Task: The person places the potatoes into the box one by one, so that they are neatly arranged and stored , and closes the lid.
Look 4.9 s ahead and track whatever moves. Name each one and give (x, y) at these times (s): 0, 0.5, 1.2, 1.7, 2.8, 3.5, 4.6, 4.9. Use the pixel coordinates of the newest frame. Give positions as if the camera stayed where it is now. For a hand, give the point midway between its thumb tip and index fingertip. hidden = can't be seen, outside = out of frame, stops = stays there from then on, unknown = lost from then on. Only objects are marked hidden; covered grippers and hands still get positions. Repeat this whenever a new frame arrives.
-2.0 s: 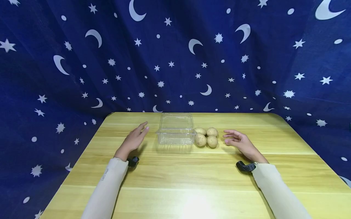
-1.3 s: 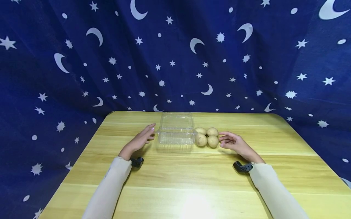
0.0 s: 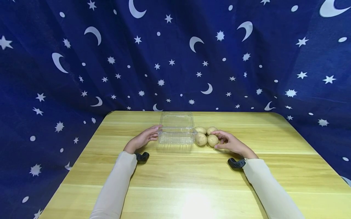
small round potato: (213, 141) (213, 141) (217, 138) (219, 136) (212, 136) (207, 135) (197, 133) (194, 134)
left hand: (163, 128) (163, 129) (163, 134) stops
right hand: (218, 142) (217, 142) (222, 139) (224, 137) (217, 137) (212, 137) (201, 135) (198, 134)

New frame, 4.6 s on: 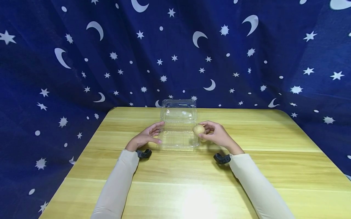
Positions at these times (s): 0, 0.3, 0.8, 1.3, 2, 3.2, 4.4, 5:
small round potato: (199, 130) (196, 130) (191, 130) (186, 131) (180, 133) (172, 138) (167, 141) (167, 141)
right hand: (203, 131) (201, 131) (196, 131) (190, 132) (183, 135) (176, 139) (173, 141) (172, 140)

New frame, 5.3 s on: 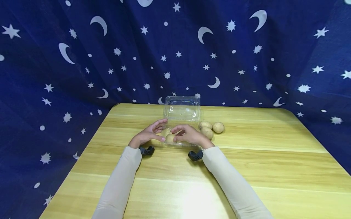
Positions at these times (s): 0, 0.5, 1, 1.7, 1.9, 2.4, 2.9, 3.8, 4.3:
right hand: (175, 137) (180, 135) (184, 133) (192, 130) (195, 129) (201, 127) (207, 123) (219, 118) (225, 117)

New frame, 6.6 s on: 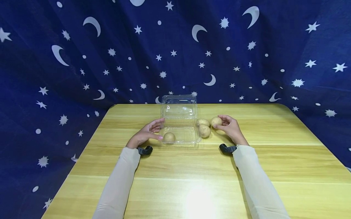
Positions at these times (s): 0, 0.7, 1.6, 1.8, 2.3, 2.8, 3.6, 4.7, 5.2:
small round potato: (217, 123) (212, 120) (203, 120) (200, 120) (196, 121) (191, 122) (184, 122) (176, 126) (173, 127)
right hand: (221, 121) (217, 118) (206, 119) (204, 119) (199, 120) (194, 121) (186, 121) (178, 124) (176, 126)

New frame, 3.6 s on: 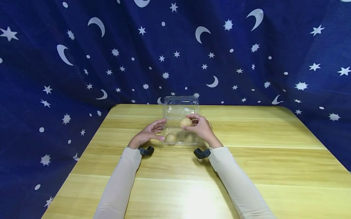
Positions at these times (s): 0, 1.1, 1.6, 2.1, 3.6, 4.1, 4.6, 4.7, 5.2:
small round potato: (186, 123) (178, 127) (175, 128) (173, 129) stops
right hand: (188, 122) (180, 125) (178, 127) (177, 128) (188, 129) (199, 129) (207, 127) (209, 127) (213, 130)

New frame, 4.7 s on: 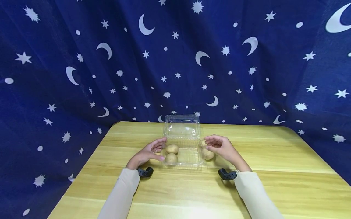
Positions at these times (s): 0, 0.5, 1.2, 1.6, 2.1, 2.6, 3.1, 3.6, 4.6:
small round potato: (208, 154) (208, 154) (208, 152) (208, 151) (209, 151) (211, 150) (212, 147) (212, 145) (205, 144)
right hand: (210, 144) (214, 148) (211, 153) (212, 152) (213, 151) (215, 149) (217, 147) (216, 145) (210, 144)

